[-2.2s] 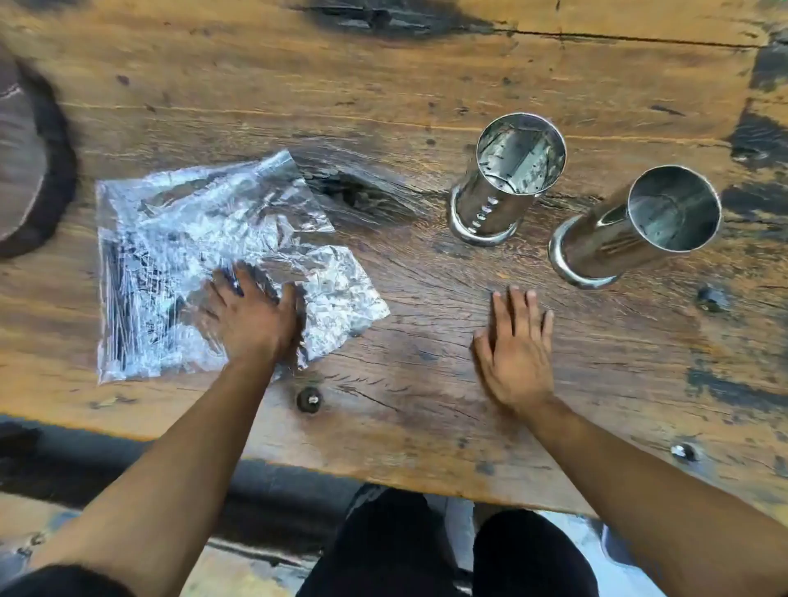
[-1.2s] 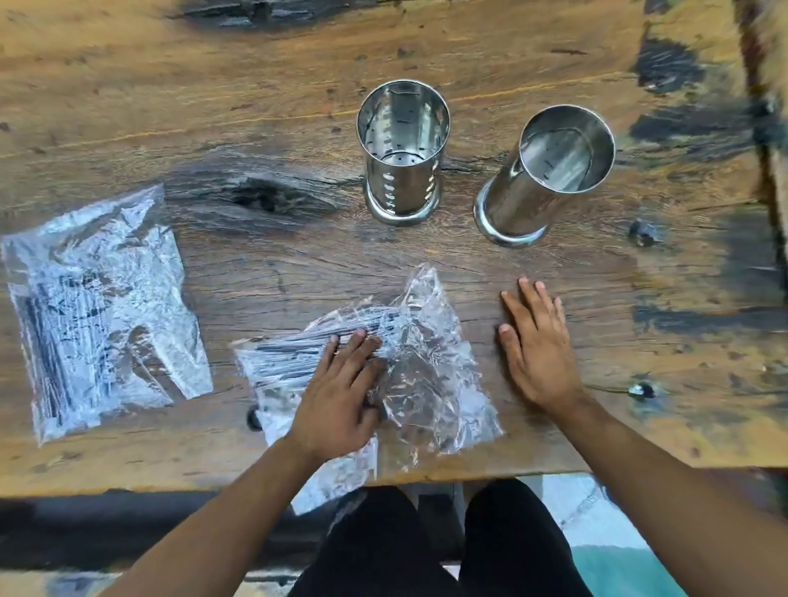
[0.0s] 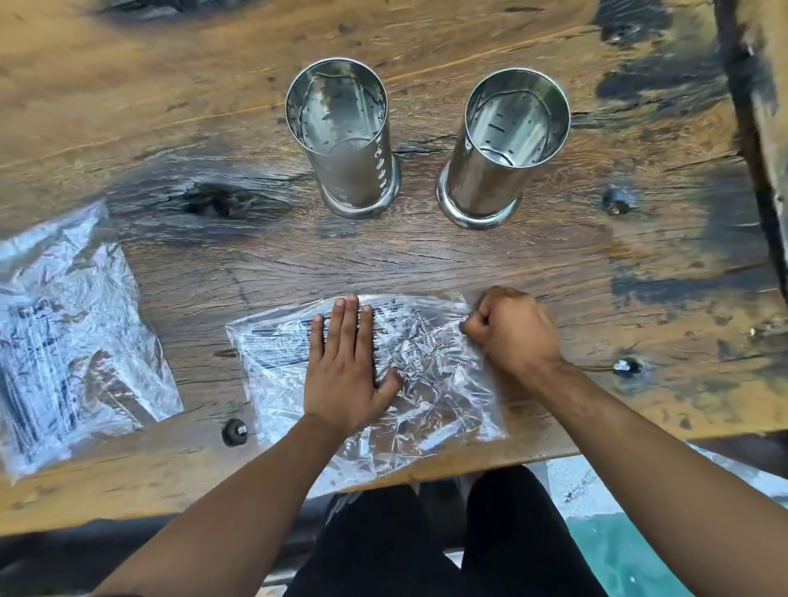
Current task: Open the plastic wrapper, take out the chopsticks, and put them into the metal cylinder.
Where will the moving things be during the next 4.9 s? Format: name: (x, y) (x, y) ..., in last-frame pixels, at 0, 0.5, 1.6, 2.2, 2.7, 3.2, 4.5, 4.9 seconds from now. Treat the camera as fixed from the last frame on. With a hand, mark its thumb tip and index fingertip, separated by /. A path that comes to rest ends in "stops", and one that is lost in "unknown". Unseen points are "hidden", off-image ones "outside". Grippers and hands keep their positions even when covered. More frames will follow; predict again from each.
left hand: (389, 366)/(358, 307) (389, 365)/(359, 308) (395, 364)/(363, 305) (339, 358)/(303, 294) (331, 353)/(296, 294) (322, 348)/(288, 296) (323, 347)/(300, 292) (323, 347)/(298, 293)
right hand: (478, 316)/(485, 324) (491, 324)/(502, 341) (486, 322)/(468, 308) (421, 359)/(404, 331) (370, 361)/(363, 300) (375, 349)/(364, 336) (386, 356)/(373, 326) (354, 343)/(351, 308)

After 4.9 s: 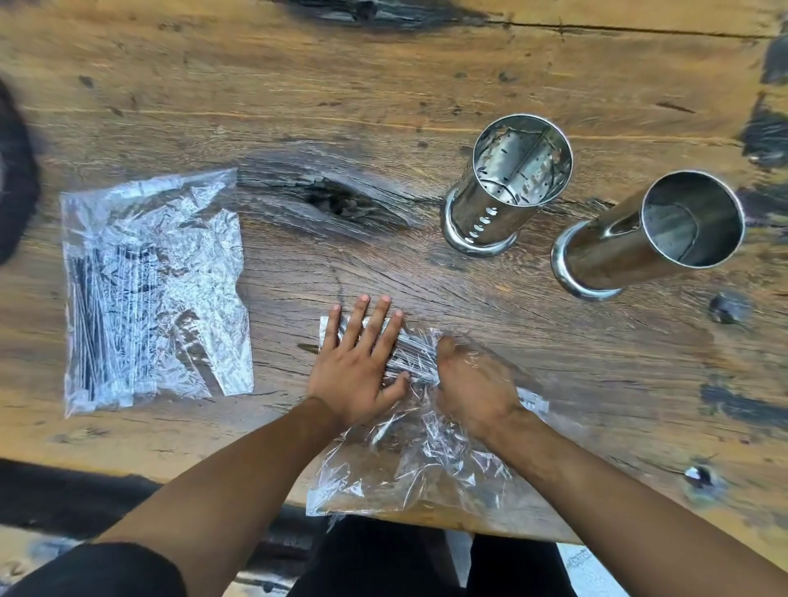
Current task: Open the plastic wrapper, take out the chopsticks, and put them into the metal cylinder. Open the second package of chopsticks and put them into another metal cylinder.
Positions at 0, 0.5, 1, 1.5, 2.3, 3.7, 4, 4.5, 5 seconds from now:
clear plastic wrapper: (431, 421) (434, 420) (430, 423) (417, 388) (444, 375) (451, 370) (490, 389) (435, 376) (248, 277)
bundle of dark chopsticks: (421, 357) (430, 359) (522, 398) (771, 300) outside (683, 202) stops
left hand: (406, 370)/(394, 310) (403, 363)/(399, 311) (398, 362)/(393, 311) (391, 342)/(367, 294) (406, 343)/(367, 293) (426, 347)/(372, 297) (434, 382)/(390, 361) (363, 393)/(358, 408) (133, 319)/(145, 326)
right hand: (439, 375)/(442, 340) (444, 382)/(448, 356) (493, 400)/(503, 412) (694, 269)/(713, 298) outside (653, 355)/(665, 353) (591, 412)/(616, 423) (504, 418)/(515, 417) (361, 352)/(356, 348)

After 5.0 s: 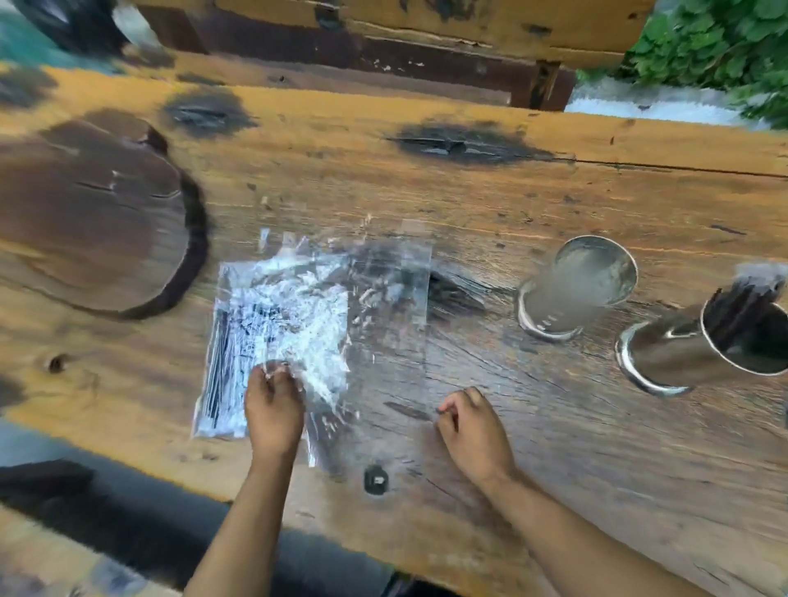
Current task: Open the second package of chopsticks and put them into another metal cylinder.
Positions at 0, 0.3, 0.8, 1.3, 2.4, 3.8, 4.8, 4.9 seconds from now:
clear plastic wrapper: (351, 338) (206, 258) (253, 266) (323, 245) (366, 245) stops
clear plastic wrapper: (273, 345) (280, 350) (343, 348) (449, 420) (519, 487) (537, 491) stops
bundle of dark chopsticks: (240, 363) (252, 359) (302, 350) (416, 383) (506, 434) (515, 434) stops
left hand: (273, 362)/(281, 369) (181, 336)/(188, 344) (215, 321)/(220, 324) (295, 257)/(274, 273) (526, 479)/(514, 413) (567, 478)/(555, 414) stops
right hand: (438, 414)/(434, 410) (319, 381)/(308, 354) (352, 404)/(356, 377) (420, 469)/(432, 440) (555, 534)/(549, 505) (633, 444)/(649, 472) (608, 426)/(628, 452) (610, 428)/(628, 457)

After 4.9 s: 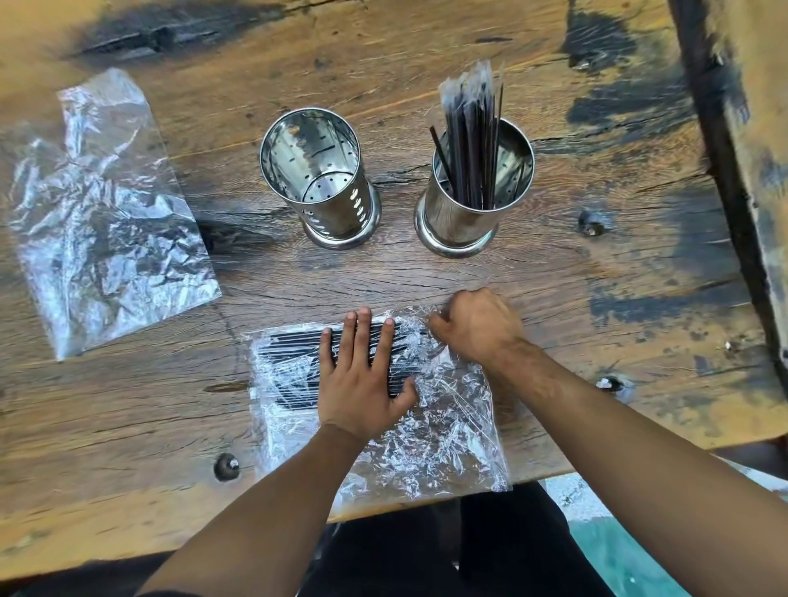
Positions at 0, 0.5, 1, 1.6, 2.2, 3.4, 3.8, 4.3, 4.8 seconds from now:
left hand: (408, 377)/(381, 320) (408, 377)/(381, 320) (407, 376)/(381, 319) (407, 376)/(380, 321) (407, 376)/(381, 320) (407, 375)/(381, 321) (406, 376)/(380, 322) (407, 376)/(382, 321) (382, 369)/(376, 308)
right hand: (429, 312)/(453, 331) (439, 310)/(458, 322) (433, 307)/(451, 311) (481, 301)/(501, 311) (468, 303)/(485, 340) (518, 375)/(532, 396) (492, 435)/(519, 460) (530, 377)/(523, 386) (457, 370)/(444, 354)

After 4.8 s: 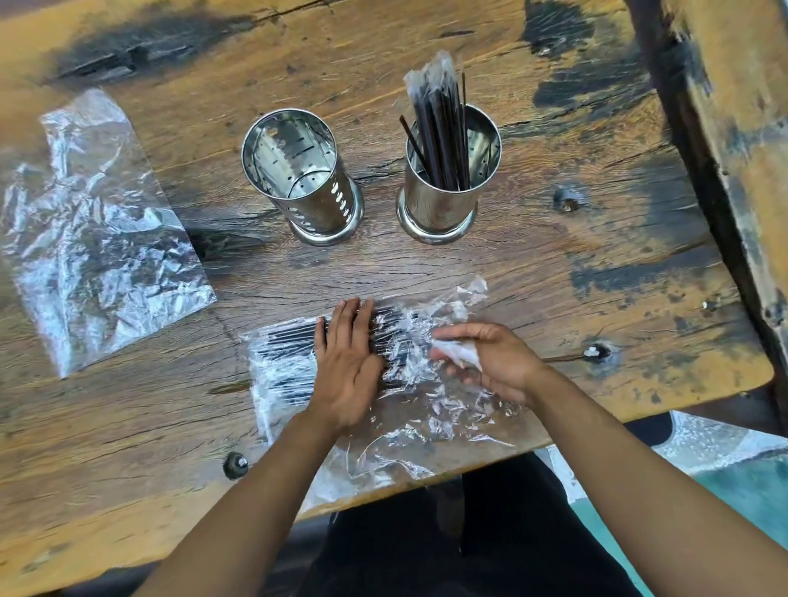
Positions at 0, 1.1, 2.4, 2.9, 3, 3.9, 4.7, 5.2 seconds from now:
clear plastic wrapper: (382, 391) (366, 408) (350, 397) (351, 396) (351, 397) (346, 397) (295, 420) (280, 416)
bundle of dark chopsticks: (339, 353) (338, 367) (334, 370) (335, 370) (335, 369) (342, 367) (381, 345) (330, 238)
left hand: (377, 356)/(367, 298) (341, 408)/(301, 332) (340, 394)/(301, 334) (339, 395)/(299, 336) (339, 393)/(298, 335) (336, 394)/(295, 337) (270, 437)/(197, 379) (255, 445)/(200, 403)
right hand: (449, 350)/(436, 336) (395, 391)/(389, 331) (385, 363)/(375, 343) (388, 363)/(371, 340) (384, 363)/(374, 345) (382, 363)/(365, 339) (413, 384)/(417, 357) (389, 295)/(397, 271)

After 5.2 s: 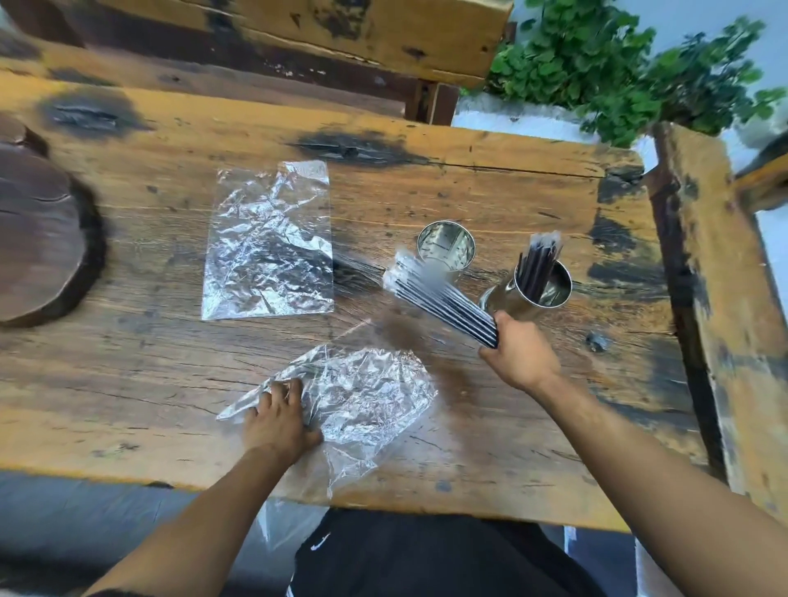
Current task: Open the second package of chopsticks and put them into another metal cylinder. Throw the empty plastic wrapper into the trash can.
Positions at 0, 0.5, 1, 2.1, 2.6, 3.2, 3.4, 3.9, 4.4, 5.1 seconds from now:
clear plastic wrapper: (271, 244) (271, 244) (271, 244) (271, 244) (271, 237) (280, 239) (301, 266) (387, 361) (565, 425) (675, 516)
clear plastic wrapper: (345, 412) (340, 402) (339, 404) (306, 405) (270, 391) (267, 382) (278, 401) (308, 497) (439, 474) (585, 468)
bundle of dark chopsticks: (446, 302) (491, 268) (454, 247) (460, 242) stops
left hand: (321, 426)/(293, 378) (325, 419)/(301, 370) (321, 419)/(304, 375) (286, 422)/(279, 380) (278, 388)/(234, 354) (267, 378)/(241, 354) (262, 394)/(253, 380) (306, 473)/(298, 443) (430, 467)/(416, 443) (578, 446)/(566, 432)
right hand: (482, 348)/(491, 336) (532, 305)/(539, 297) (490, 236)/(488, 242) (361, 331)/(354, 303) (263, 282)/(264, 245) (281, 271)/(265, 254) (315, 296)/(289, 282) (396, 407)/(372, 384) (567, 467)/(548, 442) (688, 548)/(683, 527)

